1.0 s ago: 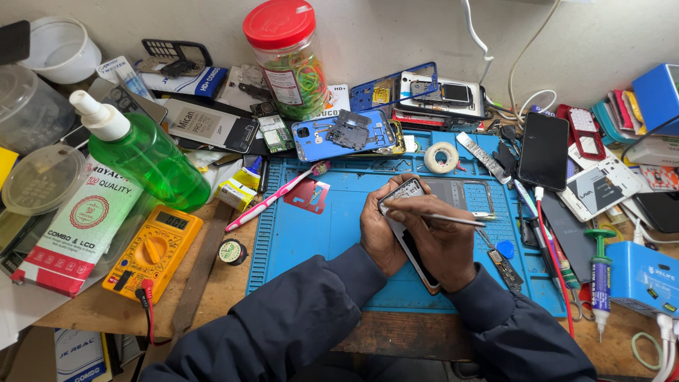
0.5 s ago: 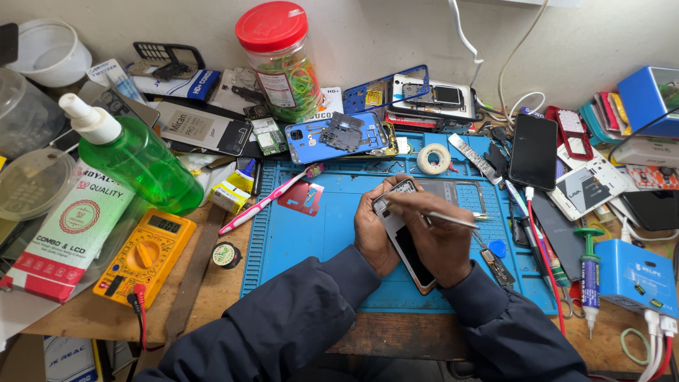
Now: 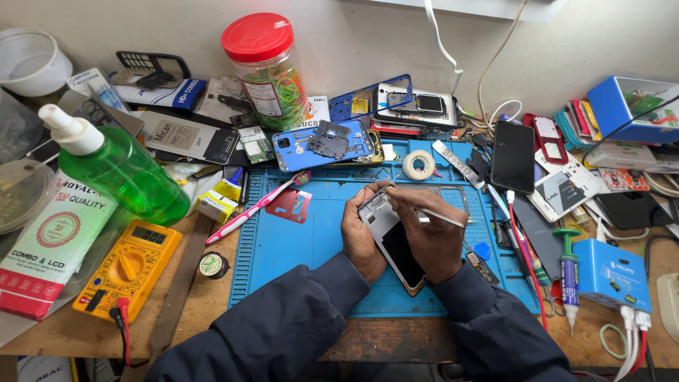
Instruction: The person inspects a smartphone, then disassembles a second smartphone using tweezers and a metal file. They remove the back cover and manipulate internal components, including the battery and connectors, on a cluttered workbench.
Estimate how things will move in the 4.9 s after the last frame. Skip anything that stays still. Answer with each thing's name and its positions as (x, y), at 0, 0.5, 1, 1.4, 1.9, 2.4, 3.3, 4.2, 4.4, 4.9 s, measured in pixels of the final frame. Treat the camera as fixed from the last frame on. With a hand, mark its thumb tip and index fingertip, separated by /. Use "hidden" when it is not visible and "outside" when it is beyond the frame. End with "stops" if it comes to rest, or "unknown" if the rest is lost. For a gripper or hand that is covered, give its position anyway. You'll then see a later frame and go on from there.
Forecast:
opened smartphone with exposed battery: (395, 240) (397, 240) (399, 240) (400, 240) (399, 240) (356, 210) (385, 232) (402, 247) (396, 242) (395, 239)
metal tweezers: (433, 213) (436, 196) (405, 189) (375, 193) (390, 186) (411, 216) (451, 273) stops
purple and green toothbrush: (512, 230) (512, 230) (512, 230) (512, 230) (512, 230) (512, 230) (512, 230) (535, 259) (562, 255) (592, 276)
left hand: (360, 192)/(388, 185) (358, 192)/(386, 186) (358, 189)/(387, 186) (357, 188)/(388, 186) (359, 188)/(387, 185) (305, 171)/(344, 160) (336, 173)/(388, 184) (352, 179)/(401, 189) (347, 177)/(397, 187) (343, 176)/(395, 184)
right hand: (399, 195)/(398, 183) (404, 190)/(404, 177) (399, 190)/(395, 180) (395, 194)/(393, 183) (394, 185)/(396, 182) (447, 251)/(435, 229) (606, 264)/(604, 250) (543, 305)/(549, 277) (586, 288)/(594, 273) (581, 315)/(597, 295)

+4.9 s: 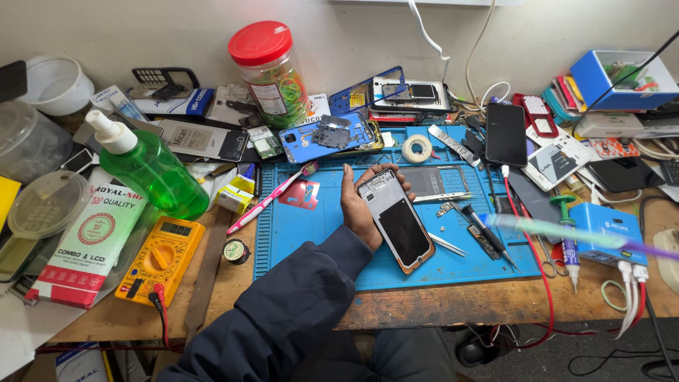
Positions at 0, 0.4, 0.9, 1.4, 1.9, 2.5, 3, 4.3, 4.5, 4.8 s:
purple and green toothbrush: (578, 235) (549, 260) (403, 186) (395, 191) (424, 188) (426, 204) (403, 192) (461, 278) (430, 315) (448, 291)
right hand: (575, 276)/(588, 255) (521, 267)/(551, 232) (401, 193)/(389, 176) (407, 193)/(396, 181) (418, 195)/(412, 181) (424, 210)/(419, 194) (410, 198)/(404, 183) (454, 287)/(442, 264) (434, 305)/(419, 276) (438, 304)/(430, 278)

